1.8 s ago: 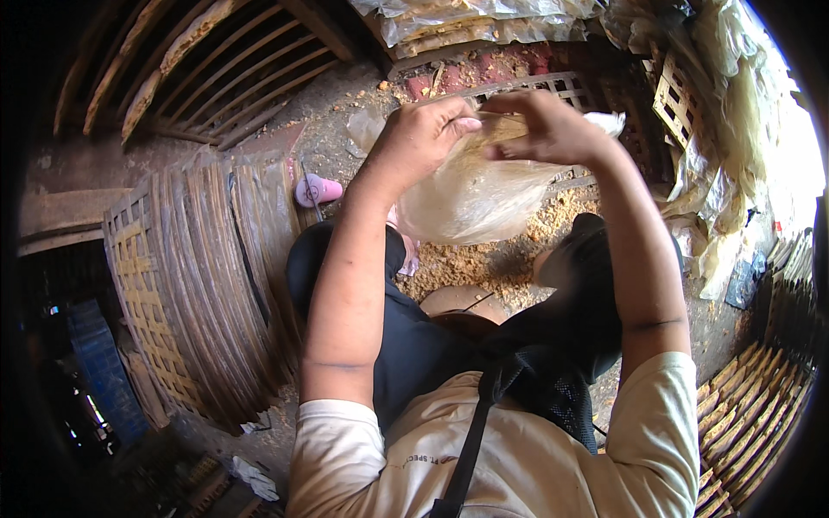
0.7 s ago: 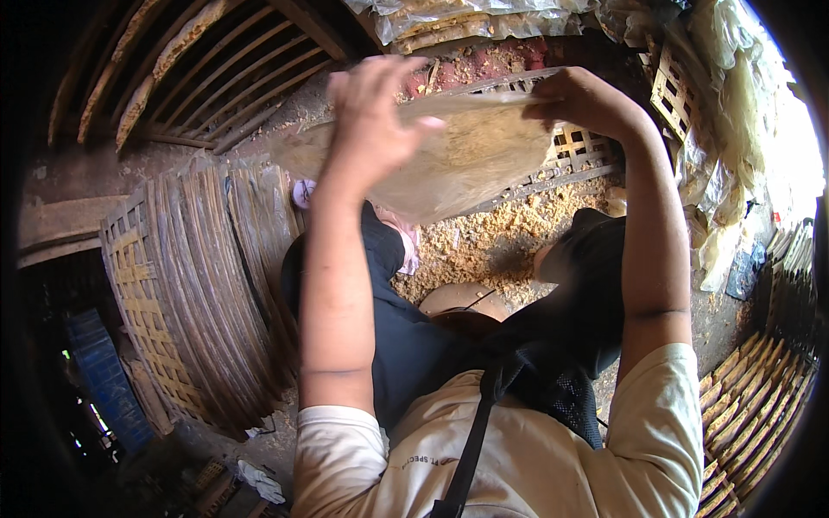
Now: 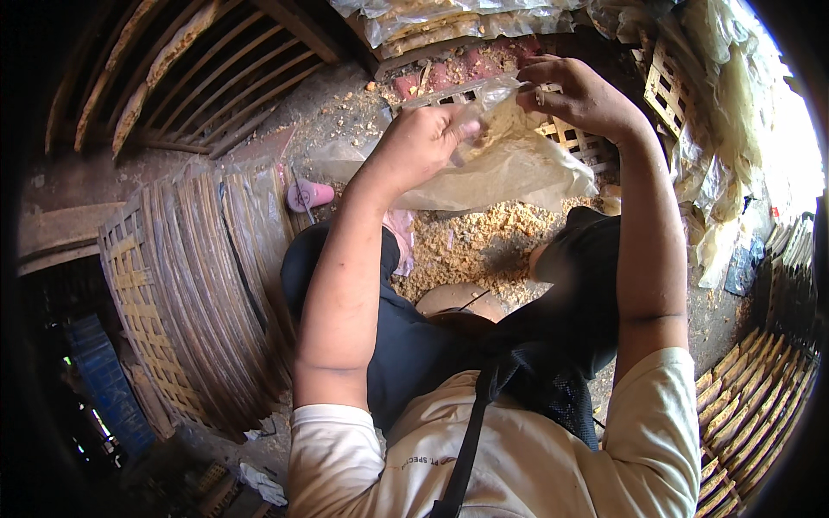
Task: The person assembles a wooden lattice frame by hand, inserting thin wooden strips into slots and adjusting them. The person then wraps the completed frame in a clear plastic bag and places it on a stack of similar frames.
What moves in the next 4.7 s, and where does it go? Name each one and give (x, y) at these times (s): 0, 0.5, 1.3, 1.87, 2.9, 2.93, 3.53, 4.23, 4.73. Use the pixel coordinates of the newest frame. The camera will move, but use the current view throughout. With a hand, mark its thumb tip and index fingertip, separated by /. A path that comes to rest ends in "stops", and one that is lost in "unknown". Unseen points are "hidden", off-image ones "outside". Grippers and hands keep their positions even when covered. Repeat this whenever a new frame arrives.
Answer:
clear plastic sheet: (499, 162) (468, 164) (452, 147) (467, 160) (471, 121) (464, 119) (474, 116) (71, 316) (110, 310)
left hand: (478, 134)/(471, 121) (452, 99)/(485, 111) (450, 104)/(448, 96) (423, 94)/(423, 101) (380, 106)/(370, 81) (370, 105)/(361, 83) (362, 100)/(359, 95) (47, 291)/(45, 259) (115, 375)/(110, 362)
right hand: (520, 105)/(521, 90) (454, 138)/(453, 54) (466, 97)/(465, 87) (492, 148)/(510, 127) (568, 56)/(561, 40) (568, 58)/(561, 39) (588, 72)/(579, 70) (115, 399)/(93, 396) (170, 411)/(159, 413)

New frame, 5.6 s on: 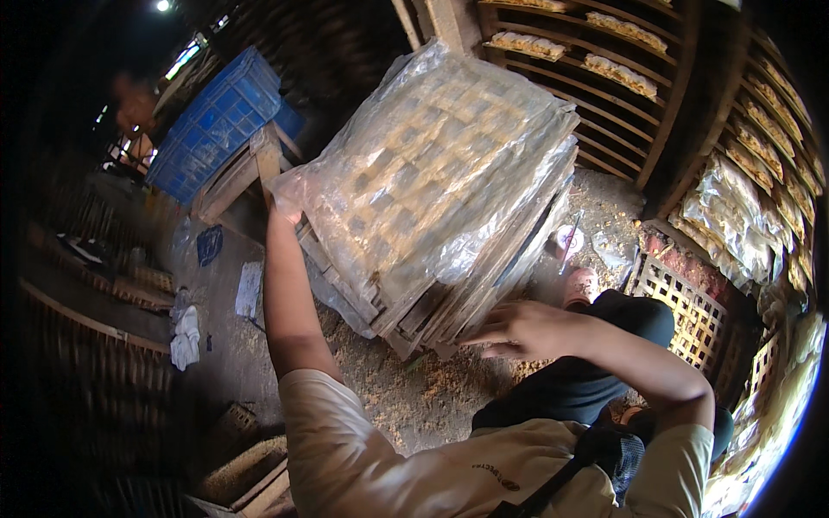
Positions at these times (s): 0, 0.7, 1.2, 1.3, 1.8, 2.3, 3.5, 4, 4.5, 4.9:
clear plastic sheet: (427, 168) (432, 175) (432, 179) (431, 180) (422, 183) (408, 191) (448, 191) (442, 175) stops
woven bamboo tray with wide slats: (417, 168) (417, 168) (417, 168) (417, 168) (411, 174) (400, 180) (442, 181) (459, 173) (448, 169) (446, 168)
left hand: (297, 169)/(309, 161) (309, 225)/(291, 214) (303, 192)/(286, 192) (294, 203)/(283, 206) (293, 219)/(298, 217) (276, 226)/(283, 225) (335, 311)/(348, 316) (314, 314)/(333, 310) (339, 310)/(344, 309) (337, 310)/(336, 305)
right hand: (488, 359)/(468, 341) (674, 328)/(665, 320) (674, 342)/(667, 334) (667, 344)/(659, 337) (584, 290)/(572, 274) (492, 267)/(494, 235) (463, 283)/(455, 241) (456, 282)/(450, 243) (455, 283)/(452, 277) (453, 282)/(452, 274)

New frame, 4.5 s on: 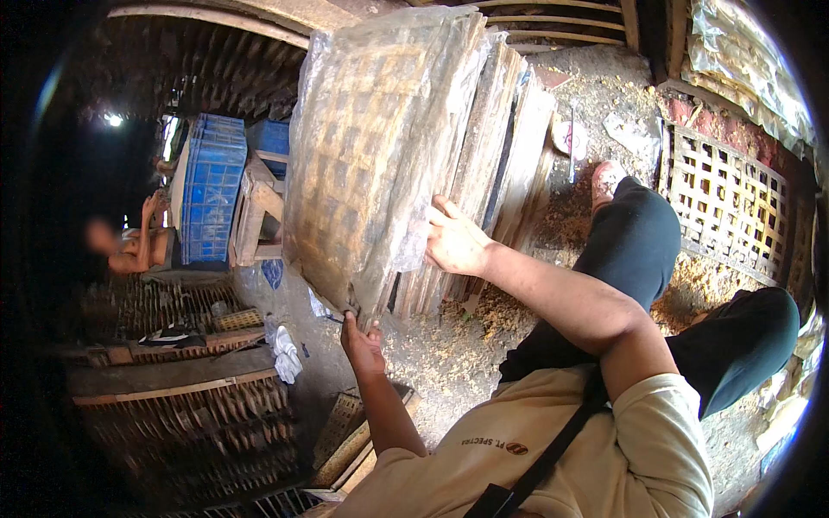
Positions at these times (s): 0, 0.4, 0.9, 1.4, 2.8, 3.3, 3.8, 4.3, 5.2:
clear plastic sheet: (369, 158) (370, 156) (370, 156) (369, 153) (372, 151) (374, 155) (411, 112) stops
woven bamboo tray with wide slats: (360, 158) (361, 156) (363, 155) (363, 152) (371, 148) (368, 128) stops
wooden lattice frame: (725, 203) (725, 203) (725, 203) (725, 203) (725, 203) (725, 203) (725, 203) (725, 203) (740, 196)
left hand: (346, 313)/(354, 308) (348, 311)/(352, 304) (350, 310)/(355, 304) (359, 305)/(364, 301) (364, 302)/(376, 303) (361, 313)/(367, 309) (486, 394)/(475, 371) (693, 433)/(689, 431) unknown
right hand: (429, 254)/(427, 247) (426, 254)/(425, 245) (421, 256)/(430, 250) (425, 243)/(421, 221) (412, 267)/(417, 224) (428, 259)/(433, 228) (705, 153)/(699, 135) (696, 268)/(697, 261) (729, 239)/(724, 216)

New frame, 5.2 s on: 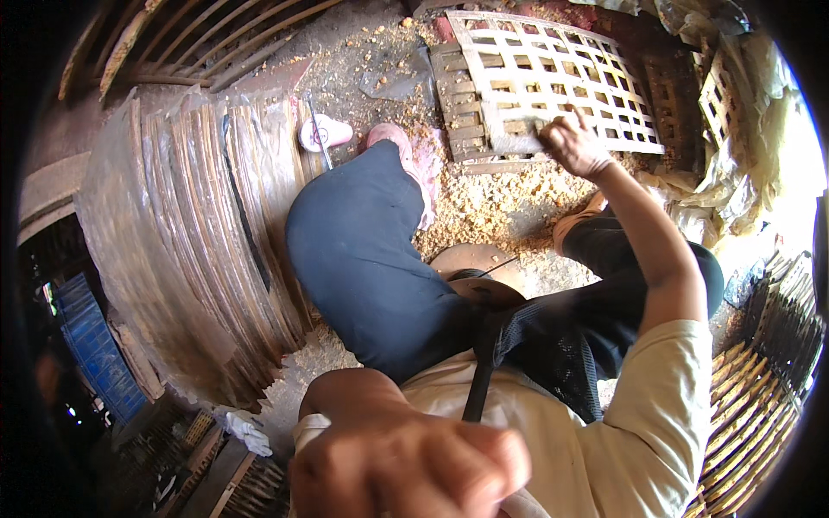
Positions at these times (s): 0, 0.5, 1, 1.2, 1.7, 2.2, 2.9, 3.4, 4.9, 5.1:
wooden lattice frame: (554, 88) (654, 46) (551, 58) (549, 56) (564, 64) (556, 58) (549, 85) (559, 98) stops
left hand: outside (419, 126)/outside (448, 40)/(426, 6) (439, 37)/(423, 6) outside (449, 34)/(419, 13) (464, 121)/(434, 86) (501, 139)/(472, 119) (501, 179)/(471, 146) (497, 171)/(468, 140)
right hand: (555, 142)/(535, 122) (786, 145)/(776, 115) (725, 80)/(688, 53) (728, 81)/(698, 53) (709, 84)/(698, 81) (478, 140)/(489, 118) (479, 176)/(474, 154) (487, 184)/(480, 172) (493, 177)/(494, 178) (500, 169)/(500, 175)

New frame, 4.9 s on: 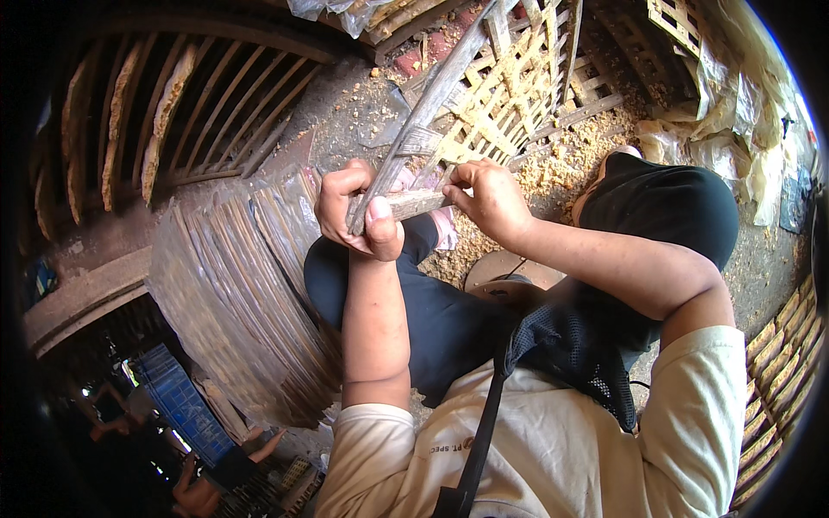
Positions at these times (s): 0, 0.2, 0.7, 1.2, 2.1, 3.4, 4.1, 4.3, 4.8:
wooden lattice frame: (492, 93) (490, 90) (477, 94) (479, 91) (480, 88) (474, 97) (465, 100) stops
left hand: (377, 199)/(362, 183) (374, 194)/(360, 179) (373, 195)/(357, 176) (375, 197)/(359, 175) (367, 204)/(356, 174) (352, 179)/(340, 160) (355, 192)/(339, 169) stops
right hand: (449, 188)/(455, 188) (454, 179)/(462, 183) (443, 197)/(444, 192) (425, 199)/(416, 197) (427, 196)/(418, 191) (460, 192)/(454, 190) (447, 193)/(446, 196) (450, 190)/(451, 193) (449, 181)/(457, 185)

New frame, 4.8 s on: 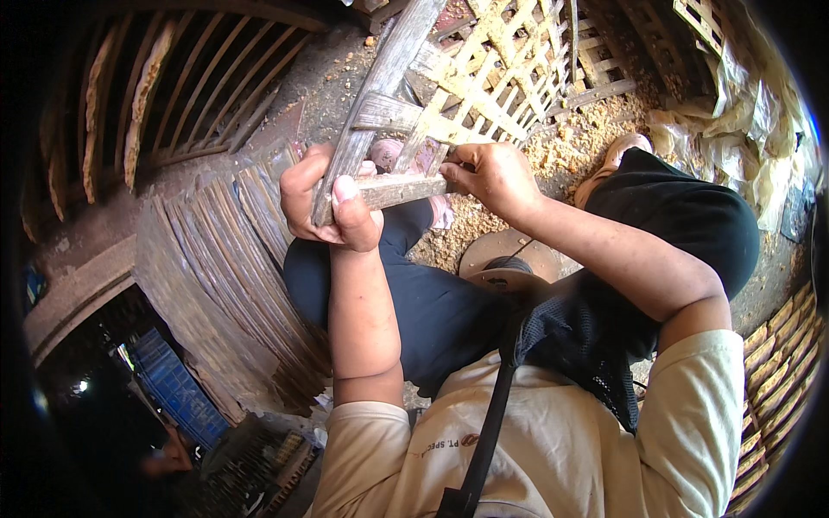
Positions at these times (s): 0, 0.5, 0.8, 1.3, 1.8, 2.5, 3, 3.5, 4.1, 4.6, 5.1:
right hand: (449, 164)/(457, 168) (489, 198)/(486, 171) (487, 195)/(478, 164) (478, 186)/(470, 176) (477, 191)/(467, 178) (467, 175)/(466, 181) (467, 172)/(464, 178) (463, 173)/(460, 173) (467, 180)/(466, 178) (464, 175)/(469, 175) (465, 169)/(468, 167)

